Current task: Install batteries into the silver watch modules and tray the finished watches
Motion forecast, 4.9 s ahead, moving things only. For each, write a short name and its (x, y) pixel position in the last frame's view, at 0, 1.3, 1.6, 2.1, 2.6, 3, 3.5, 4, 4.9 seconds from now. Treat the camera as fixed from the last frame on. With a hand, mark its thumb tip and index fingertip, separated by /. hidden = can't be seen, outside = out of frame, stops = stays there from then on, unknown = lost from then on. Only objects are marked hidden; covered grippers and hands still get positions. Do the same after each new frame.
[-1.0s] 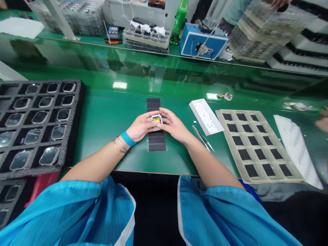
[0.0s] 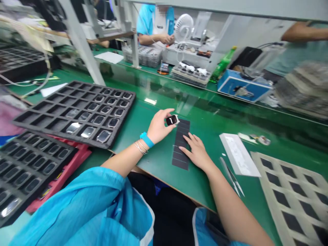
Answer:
silver watch module with battery: (263, 141) hidden hidden (245, 120) (214, 135) (216, 132) (218, 132) (218, 132) (220, 129)
left hand: (174, 127)/(176, 111) (152, 114)/(159, 101) (188, 147)/(192, 132) (186, 128)/(187, 125) (195, 139)/(196, 137) (192, 139)/(191, 128) (193, 145)/(190, 129) (195, 145)/(190, 130) (191, 134)/(189, 126)
right hand: (180, 147)/(183, 137) (245, 124)/(246, 122) unknown

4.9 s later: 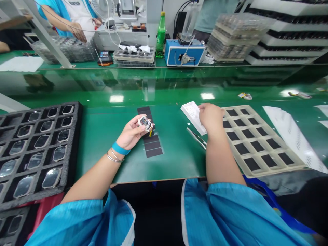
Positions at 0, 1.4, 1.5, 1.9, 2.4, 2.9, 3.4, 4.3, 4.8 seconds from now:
silver watch module with battery: (146, 124) (153, 134) (154, 133) (153, 134) (144, 129) (143, 127) (143, 127) (144, 128) (147, 132)
left hand: (146, 127)/(145, 117) (154, 134)/(157, 129) (154, 134)/(156, 129) (154, 134)/(156, 128) (146, 125)/(147, 123) (144, 124)/(145, 122) (144, 125)/(145, 123) (146, 125)/(145, 123) (152, 128)/(151, 126)
right hand: (203, 109)/(196, 108) (156, 125)/(157, 123) (157, 123)/(156, 120) (156, 124)/(153, 122) (154, 124)/(153, 123) (154, 132)/(152, 132) (153, 131)/(152, 132) (154, 128)/(154, 130) (150, 131)/(155, 127)

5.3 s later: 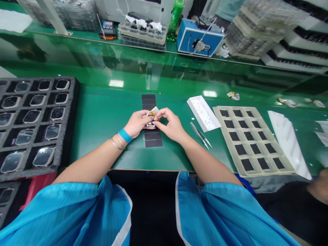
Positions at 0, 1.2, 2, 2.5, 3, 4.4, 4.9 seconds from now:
silver watch module with battery: (151, 121) (150, 122) (154, 124) (153, 123) (152, 116) (129, 105) outside
left hand: (157, 118)/(156, 115) (156, 118)/(156, 115) (158, 122)/(160, 118) (159, 123)/(158, 117) (153, 115)/(155, 110) (134, 111)/(130, 93) outside
right hand: (154, 122)/(157, 118) (153, 122)/(158, 119) (159, 112)/(158, 115) (156, 115)/(154, 116) (153, 119)/(148, 120) (162, 112)/(165, 104) (160, 114)/(161, 106)

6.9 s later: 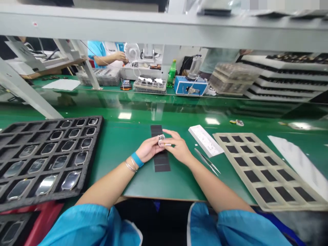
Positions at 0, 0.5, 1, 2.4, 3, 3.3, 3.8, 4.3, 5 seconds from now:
silver watch module with battery: (161, 140) (162, 139) (164, 138) (162, 141) (163, 143) (163, 143) (163, 144) stops
left hand: (160, 138)/(163, 137) (163, 144)/(161, 133) (165, 148)/(160, 135) (162, 142)/(163, 134) (163, 144)/(165, 138) (164, 145)/(165, 139) (163, 145)/(165, 139) (164, 146)/(166, 143) (164, 148)/(167, 143)
right hand: (161, 146)/(158, 145) (164, 142)/(164, 141) (165, 144)/(161, 144) (170, 140)/(167, 138) (167, 146)/(165, 148) (166, 147)/(164, 150) (170, 144)/(169, 146) (166, 150)/(165, 153) (166, 150)/(165, 153)

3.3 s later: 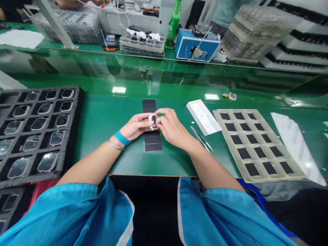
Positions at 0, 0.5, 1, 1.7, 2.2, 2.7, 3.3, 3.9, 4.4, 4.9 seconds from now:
left hand: (155, 124)/(157, 117) (154, 123)/(157, 116) (155, 125)/(158, 121) (155, 127)/(159, 121) (155, 126)/(158, 124) (155, 126)/(159, 122) (154, 125)/(158, 121) (153, 124)/(158, 118) (152, 122)/(156, 115) (150, 119)/(155, 112)
right hand: (159, 126)/(156, 129) (163, 123)/(162, 124) (158, 129)/(157, 132) (157, 130)/(157, 133) (157, 130)/(157, 133) (158, 129)/(157, 132) (157, 130)/(157, 132) (159, 125)/(159, 127) (161, 121)/(161, 121) (159, 121)/(157, 110)

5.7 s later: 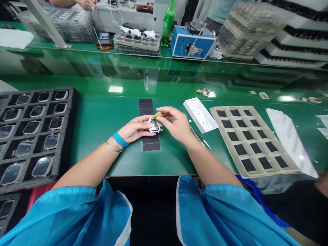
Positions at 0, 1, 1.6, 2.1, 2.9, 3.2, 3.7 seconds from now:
silver watch module with battery: (154, 125) (141, 119) (142, 121) (146, 125) (147, 126) (150, 124) (149, 124)
small black adhesive pad: hidden hidden (150, 120) (148, 125) (149, 127) (151, 125) hidden
left hand: (153, 126)/(158, 118) (143, 116)/(142, 116) (145, 116)/(144, 116) (150, 121)/(151, 120) (151, 121)/(152, 118) (153, 127)/(156, 118) (148, 124)/(153, 117)
right hand: (157, 117)/(155, 111) (150, 125)/(149, 126) (153, 120)/(154, 123) (148, 125)/(155, 122) (149, 123)/(152, 111) (153, 116)/(153, 117) (149, 121)/(145, 123)

